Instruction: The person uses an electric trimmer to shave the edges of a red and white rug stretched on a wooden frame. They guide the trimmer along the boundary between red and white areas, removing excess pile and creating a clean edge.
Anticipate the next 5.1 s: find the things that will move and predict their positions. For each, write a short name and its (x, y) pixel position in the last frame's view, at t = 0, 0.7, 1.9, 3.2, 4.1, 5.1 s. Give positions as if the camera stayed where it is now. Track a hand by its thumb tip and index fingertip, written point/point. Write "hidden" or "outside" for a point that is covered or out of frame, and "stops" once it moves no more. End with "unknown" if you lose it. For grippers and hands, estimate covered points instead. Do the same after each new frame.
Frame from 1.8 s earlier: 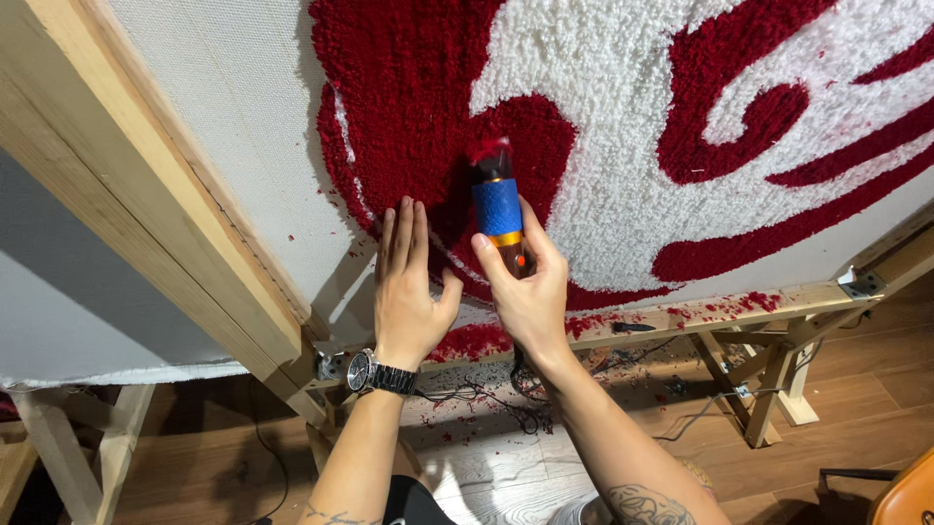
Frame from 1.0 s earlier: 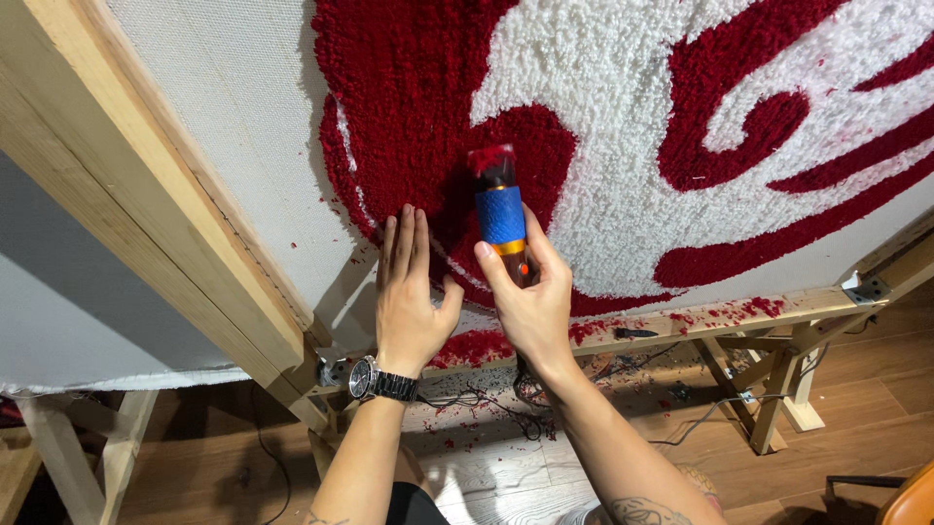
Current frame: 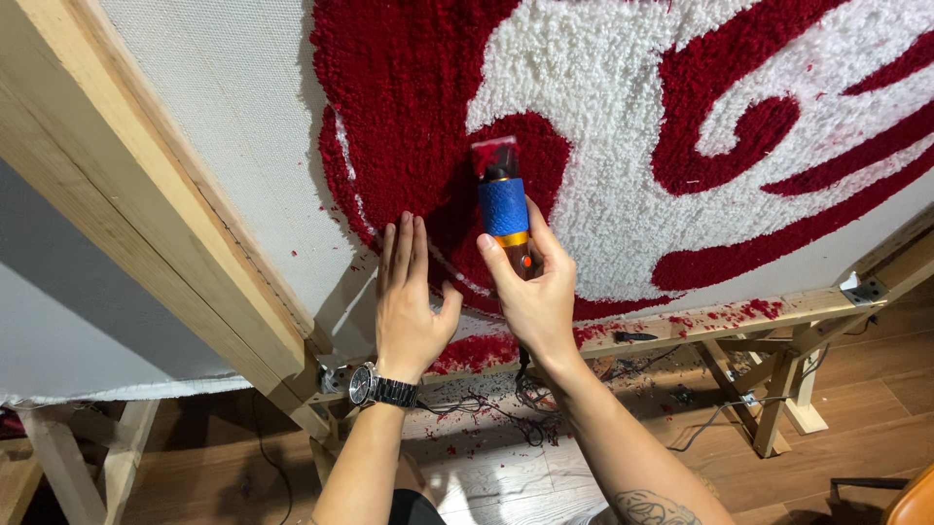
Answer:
electric trimmer with blue grip: (504, 209) (510, 197) (525, 190) (505, 203) (495, 181) (494, 185)
right hand: (486, 237)/(522, 192) (489, 229)/(526, 182) (507, 224)/(543, 172) (490, 238)/(521, 185) (479, 222)/(508, 162) (482, 225)/(510, 165)

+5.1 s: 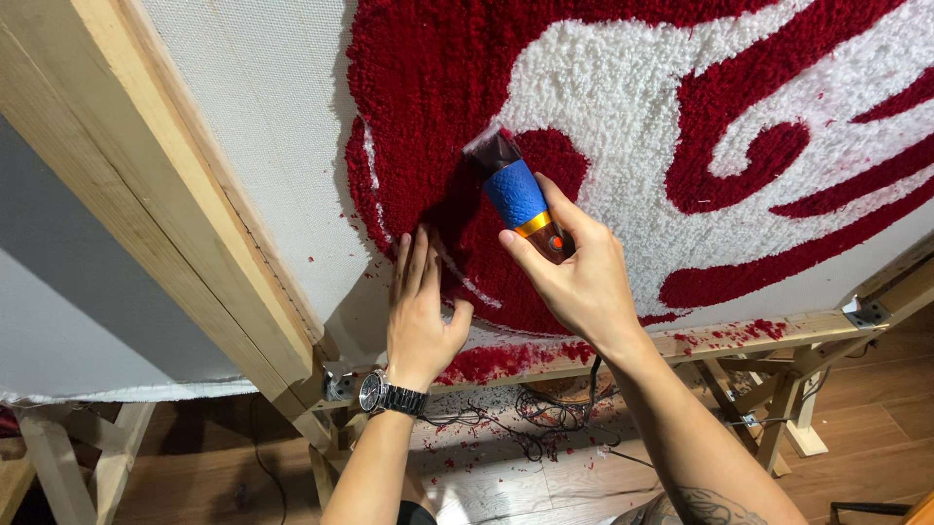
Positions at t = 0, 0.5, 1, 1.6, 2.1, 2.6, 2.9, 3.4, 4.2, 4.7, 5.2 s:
electric trimmer with blue grip: (517, 197) (528, 226) (509, 213) (527, 239) (511, 234) (520, 242) (508, 235) (485, 234) (509, 225) (491, 222) (487, 221)
right hand: (504, 235)/(532, 178) (522, 263)/(543, 203) (504, 251)/(523, 190) (530, 277)/(539, 214) (514, 271)/(518, 207) (525, 280)/(529, 215) (512, 274)/(518, 211) (488, 271)/(494, 207) (512, 267)/(519, 198) (502, 267)/(506, 197) (499, 263)/(503, 197)

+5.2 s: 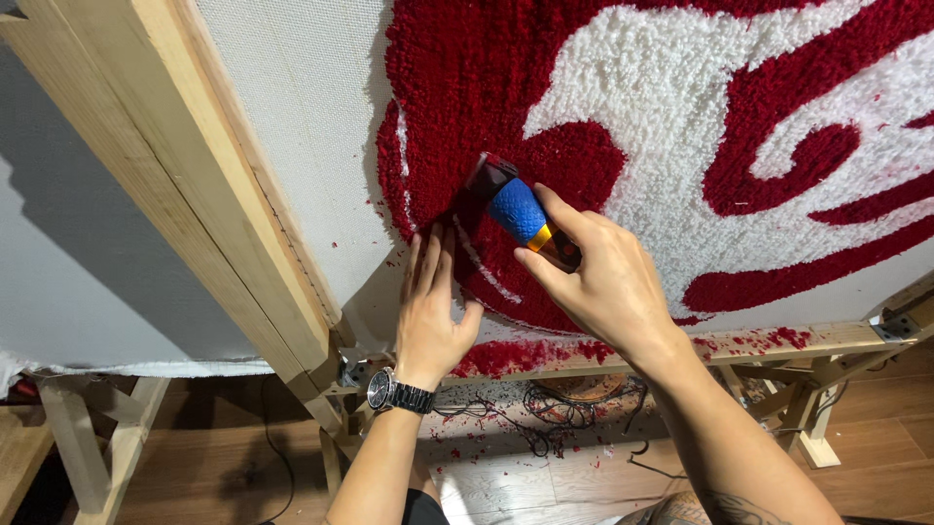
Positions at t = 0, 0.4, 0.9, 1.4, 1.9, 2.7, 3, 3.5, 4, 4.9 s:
electric trimmer with blue grip: (518, 211) (508, 207) (511, 217) (510, 220) (493, 221) (469, 219) (503, 232) (513, 234) (485, 233) (497, 231)
left hand: (468, 299)/(450, 248) (468, 302)/(450, 232) (466, 307)/(447, 240) (457, 305)/(431, 241) (450, 305)/(413, 243) (447, 305)/(410, 239) (440, 299)/(400, 238) stops
right hand: (529, 255)/(536, 187) (518, 252)/(525, 184) (520, 258)/(526, 197) (522, 265)/(524, 199) (504, 262)/(507, 201) (482, 263)/(484, 198) (516, 279)/(518, 205) (525, 278)/(527, 207) (502, 280)/(501, 206) (513, 276)/(513, 204)

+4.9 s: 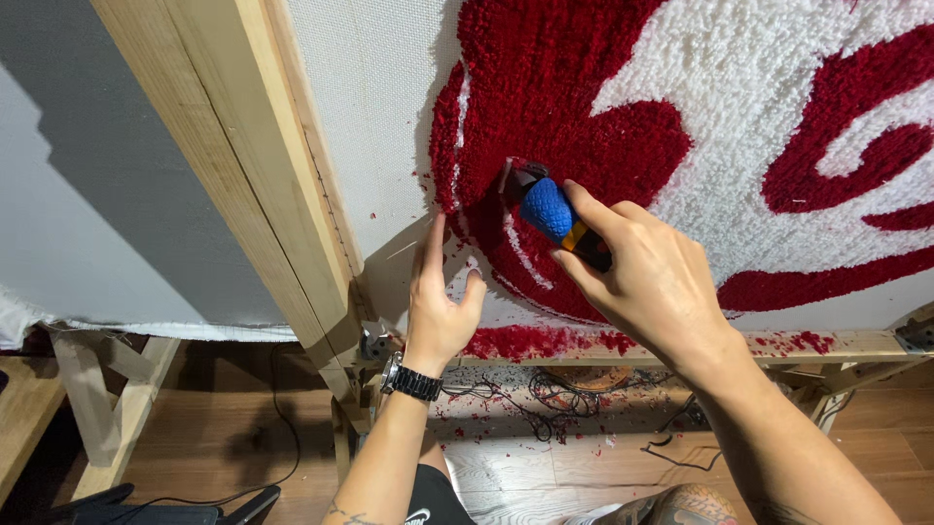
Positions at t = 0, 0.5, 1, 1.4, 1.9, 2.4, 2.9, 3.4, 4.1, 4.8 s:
electric trimmer with blue grip: (547, 210) (543, 211) (554, 219) (561, 216) (557, 219) (548, 216) (528, 216) (542, 217) (512, 218) (533, 222)
right hand: (561, 258)/(566, 183) (557, 260)/(560, 184) (567, 268)/(567, 190) (576, 266)/(578, 189) (570, 266)/(573, 191) (561, 259)/(563, 187) (542, 264)/(543, 187) (557, 266)/(557, 188) (530, 267)/(527, 191) (548, 272)/(552, 193)

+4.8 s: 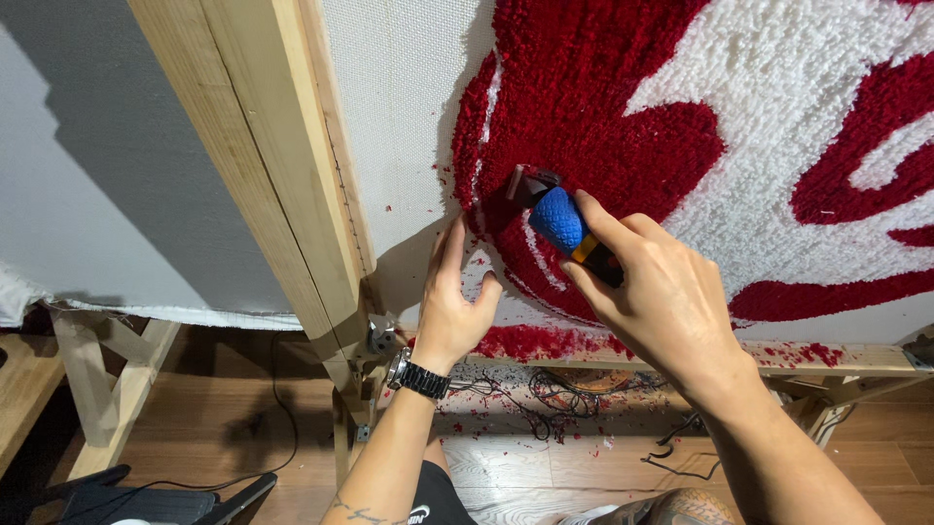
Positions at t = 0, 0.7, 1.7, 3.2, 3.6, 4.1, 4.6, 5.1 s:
electric trimmer with blue grip: (558, 222) (550, 219) (533, 214) (547, 220) (532, 219) (540, 217) (544, 221) (529, 217)
right hand: (571, 273)/(578, 192) (562, 271)/(567, 189) (546, 266)/(554, 186) (557, 272)/(567, 191) (543, 273)/(554, 192) (553, 272)/(561, 191) (558, 278)/(565, 195) (544, 266)/(552, 189)

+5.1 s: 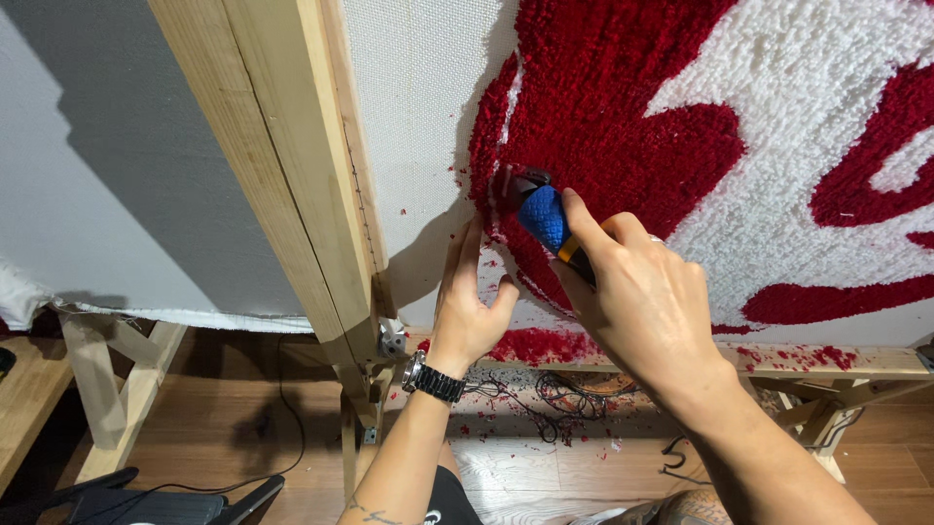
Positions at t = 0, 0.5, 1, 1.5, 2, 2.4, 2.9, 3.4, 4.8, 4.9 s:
electric trimmer with blue grip: (544, 219) (565, 223) (551, 219) (551, 225) (547, 235) (593, 267) (593, 261) (578, 254) (567, 256) (562, 256)
right hand: (560, 268)/(568, 190) (574, 273)/(586, 193) (564, 271)/(576, 194) (566, 278)/(574, 199) (557, 286)/(571, 205) (601, 312)/(613, 246) (598, 300)/(612, 239) (586, 295)/(597, 233) (575, 301)/(585, 235) (573, 301)/(581, 236)

